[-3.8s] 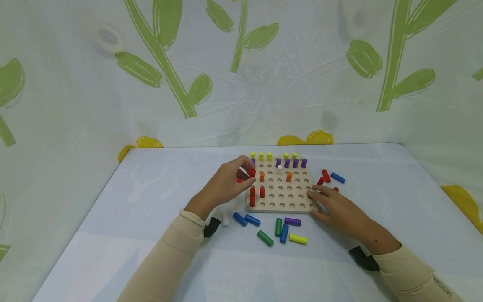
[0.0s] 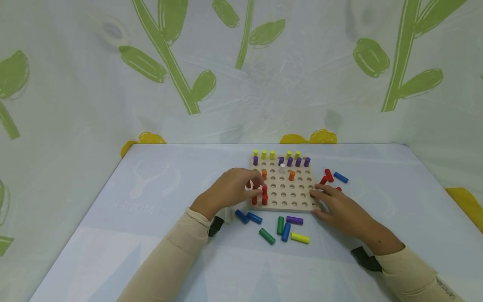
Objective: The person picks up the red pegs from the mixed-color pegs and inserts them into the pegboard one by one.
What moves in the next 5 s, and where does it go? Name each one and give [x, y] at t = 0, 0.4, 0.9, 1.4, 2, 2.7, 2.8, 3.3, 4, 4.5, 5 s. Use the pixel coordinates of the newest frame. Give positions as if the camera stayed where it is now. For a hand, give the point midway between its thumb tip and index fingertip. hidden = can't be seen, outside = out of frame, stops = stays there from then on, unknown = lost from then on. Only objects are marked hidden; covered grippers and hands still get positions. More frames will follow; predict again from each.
red wooden peg: hidden hidden [238, 184] [238, 184] [237, 184] [237, 178] [238, 174] [249, 174] [258, 176] [264, 181] [269, 186]
left hand: [261, 192] [248, 182] [238, 186] [234, 191] [234, 191] [242, 180] [244, 178] [252, 176] [259, 180] [264, 183] [268, 187]

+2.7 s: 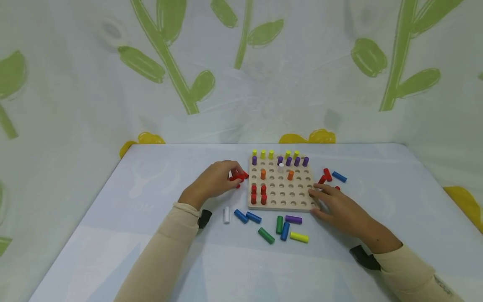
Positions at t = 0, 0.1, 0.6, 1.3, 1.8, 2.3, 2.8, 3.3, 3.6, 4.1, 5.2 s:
red wooden peg: [235, 178] [237, 174] [248, 174] [257, 175] [262, 181] [268, 185] [271, 186] [272, 188] stops
left hand: [241, 180] [243, 177] [251, 176] [258, 180] [263, 183] [267, 186] [271, 187] [273, 190] [273, 190] [275, 192] [269, 180]

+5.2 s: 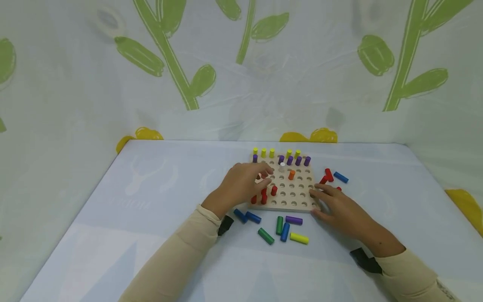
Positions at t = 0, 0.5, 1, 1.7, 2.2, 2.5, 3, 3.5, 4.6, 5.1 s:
red wooden peg: [232, 182] [232, 182] [232, 182] [233, 184] [233, 183] [233, 183] [234, 181] [240, 172] [253, 169] [258, 173]
left hand: [270, 180] [249, 168] [236, 176] [233, 186] [233, 187] [233, 187] [234, 185] [240, 171] [252, 172] [257, 178]

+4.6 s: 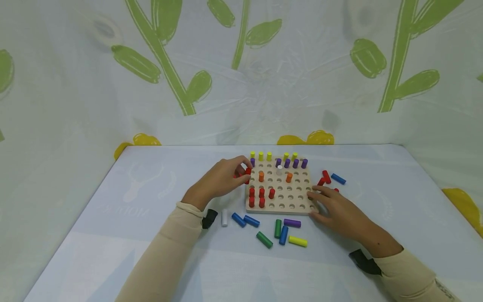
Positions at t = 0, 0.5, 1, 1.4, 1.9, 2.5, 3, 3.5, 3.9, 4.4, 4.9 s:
red wooden peg: [248, 172] [254, 176] [259, 179] [263, 182] [266, 186] [270, 193] [271, 196] [270, 198] stops
left hand: [249, 175] [254, 181] [260, 184] [264, 188] [268, 191] [271, 197] [272, 200] [273, 203] stops

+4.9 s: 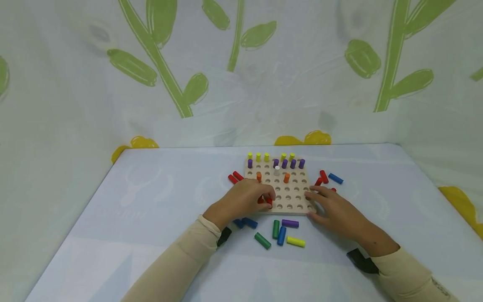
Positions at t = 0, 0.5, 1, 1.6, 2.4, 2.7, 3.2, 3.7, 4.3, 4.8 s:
red wooden peg: [233, 179] [233, 179] [233, 179] [233, 179] [234, 180] [232, 182] [232, 183] [236, 176] [251, 174] [267, 177]
left hand: [272, 207] [269, 196] [250, 179] [236, 176] [234, 184] [234, 185] [233, 188] [237, 182] [253, 175] [267, 181]

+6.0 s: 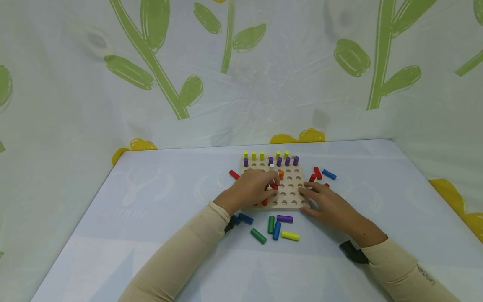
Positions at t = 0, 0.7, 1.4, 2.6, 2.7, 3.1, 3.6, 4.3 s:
left hand: [277, 191] [276, 192] [276, 193] [259, 178] [255, 176] [242, 170] [235, 174] [235, 180]

